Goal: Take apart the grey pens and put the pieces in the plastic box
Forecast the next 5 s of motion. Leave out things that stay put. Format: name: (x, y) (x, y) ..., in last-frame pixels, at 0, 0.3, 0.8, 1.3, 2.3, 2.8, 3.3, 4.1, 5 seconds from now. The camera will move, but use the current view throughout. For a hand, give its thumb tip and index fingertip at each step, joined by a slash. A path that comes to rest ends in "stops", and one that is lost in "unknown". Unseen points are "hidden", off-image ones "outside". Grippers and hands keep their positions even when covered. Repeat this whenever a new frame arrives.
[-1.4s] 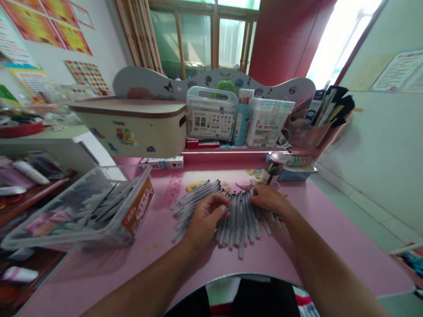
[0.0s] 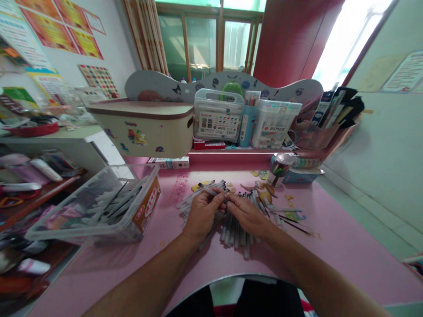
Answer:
grey pen: (215, 194) (217, 196) (216, 195) (216, 194) (219, 207) (219, 197) (220, 195) (219, 196) (216, 192)
left hand: (226, 194)/(224, 195) (227, 195)/(227, 197) (228, 197)/(228, 199) (227, 196)/(227, 197) (228, 199)/(232, 193) (225, 193)/(229, 192) (221, 189)/(226, 192) (221, 188)/(225, 192) (215, 186)/(220, 189)
right hand: (226, 203)/(221, 209) (224, 202)/(223, 211) (225, 202)/(222, 212) (225, 202)/(220, 212) (238, 189)/(245, 201) (238, 186)/(242, 201) (235, 190)/(238, 202) (235, 190)/(238, 203) (237, 195)/(240, 195)

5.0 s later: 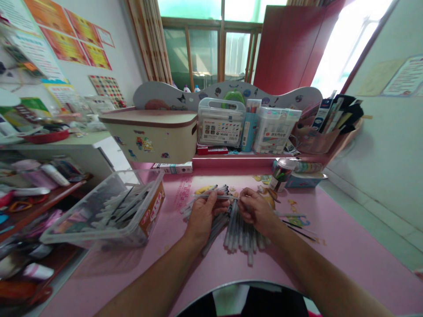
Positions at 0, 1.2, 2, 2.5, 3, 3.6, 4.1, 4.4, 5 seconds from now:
grey pen: (219, 197) (209, 199) (225, 216) (219, 213) (102, 168) hidden hidden hidden hidden
left hand: (219, 191)/(223, 194) (212, 192)/(217, 200) (231, 212)/(231, 206) (224, 205)/(229, 205) (123, 172)/(125, 168) (125, 189)/(127, 190) (173, 212)/(174, 191) (247, 228)/(255, 229) (239, 225)/(247, 224)
right hand: (240, 200)/(243, 200) (231, 202)/(227, 204) (226, 213)/(222, 213) (243, 207)/(236, 197) (243, 201)/(238, 193) (258, 186)/(254, 180) (261, 196)/(260, 199) (263, 203)/(259, 204) (260, 203)/(260, 205)

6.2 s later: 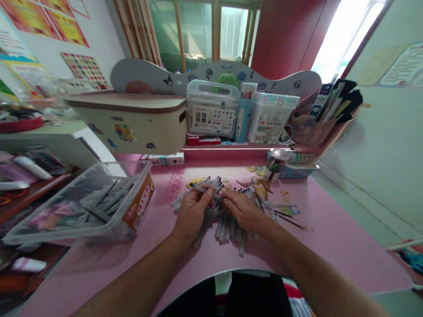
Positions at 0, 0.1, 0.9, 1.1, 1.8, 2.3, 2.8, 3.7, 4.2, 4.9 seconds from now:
grey pen: (208, 193) (209, 193) (207, 190) (207, 210) (211, 193) (212, 191) (211, 192) (208, 190) (202, 190) (181, 185)
left hand: (214, 191)/(215, 193) (215, 190)/(215, 193) (209, 186)/(209, 183) (214, 188)/(211, 180) (219, 200)/(221, 190) (213, 188)/(216, 189) (211, 188)/(214, 189) (210, 187)/(214, 189) (204, 184)/(209, 186) (178, 175)/(182, 176)
right hand: (223, 201)/(218, 207) (223, 202)/(218, 208) (224, 200)/(220, 203) (233, 198)/(230, 195) (230, 185)/(235, 198) (231, 186)/(232, 196) (228, 190)/(230, 199) (227, 190)/(230, 199) (225, 197)/(230, 195) (231, 192)/(234, 196)

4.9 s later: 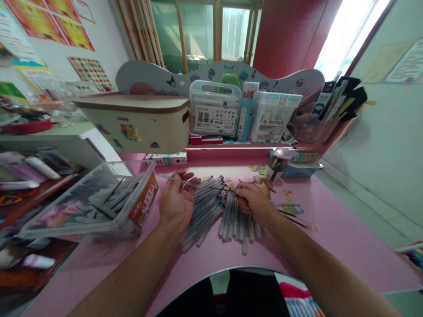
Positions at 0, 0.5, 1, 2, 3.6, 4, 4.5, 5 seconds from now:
grey pen: (184, 183) (208, 206) (215, 209) (201, 200) hidden hidden hidden hidden
thin pen refill: (217, 188) (206, 195) hidden hidden hidden hidden hidden hidden
left hand: (182, 173)/(185, 174) (209, 187)/(212, 194) (220, 206)/(222, 194) (209, 188)/(211, 187) unknown
right hand: (233, 191)/(236, 194) (229, 202)/(226, 195) (231, 200)/(223, 191) (238, 193)/(233, 175) (250, 179)/(244, 174) (254, 175)/(247, 172) (254, 173)/(250, 178) (254, 192)/(249, 189)

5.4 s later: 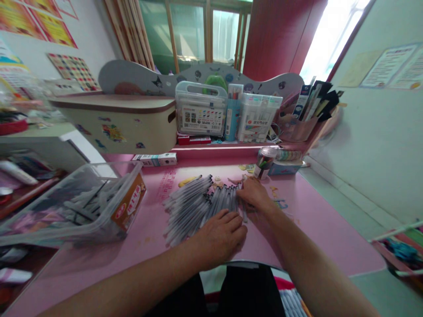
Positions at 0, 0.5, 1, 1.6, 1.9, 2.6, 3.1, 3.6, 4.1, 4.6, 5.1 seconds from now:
grey pen: (243, 201) (225, 193) (196, 185) (200, 186) (201, 187) (199, 214) (202, 185) stops
left hand: (242, 244)/(244, 235) (231, 203)/(229, 194) (210, 186)/(209, 188) (211, 186)/(211, 189) (211, 186)/(212, 188) (215, 191)/(212, 187) (212, 190)/(213, 182) (206, 182)/(210, 183) stops
right hand: (241, 190)/(240, 187) (225, 186)/(227, 187) (215, 196)/(210, 200) (211, 198)/(206, 203) (211, 197)/(208, 203) (222, 180)/(223, 194) (223, 179)/(230, 191) (223, 181)/(224, 190) (220, 182)/(223, 194) (218, 185)/(223, 195) (218, 186)/(220, 193)

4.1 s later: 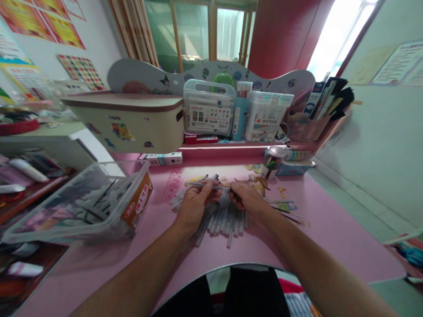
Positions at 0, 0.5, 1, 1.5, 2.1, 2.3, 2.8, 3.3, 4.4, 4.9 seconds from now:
grey pen: (210, 186) (210, 186) (209, 186) (185, 181) (209, 185) (198, 190) (218, 213) (215, 205) hidden hidden
thin pen refill: hidden hidden hidden (217, 193) (204, 184) (198, 185) hidden hidden hidden hidden
left hand: (214, 182)/(218, 184) (214, 181)/(217, 185) (213, 181)/(216, 184) (180, 171)/(188, 174) (219, 186)/(219, 190) (203, 182)/(205, 183) (223, 202)/(223, 197) (221, 197)/(222, 193) (103, 178)/(95, 173) (100, 169)/(75, 153)
right hand: (229, 182)/(231, 194) (227, 185)/(231, 195) (227, 186)/(228, 193) (230, 199)/(230, 198) (222, 197)/(221, 194) (223, 193)/(221, 193) (221, 199)/(211, 198) (220, 199)/(215, 195) (243, 189)/(242, 193) (247, 199)/(247, 201)

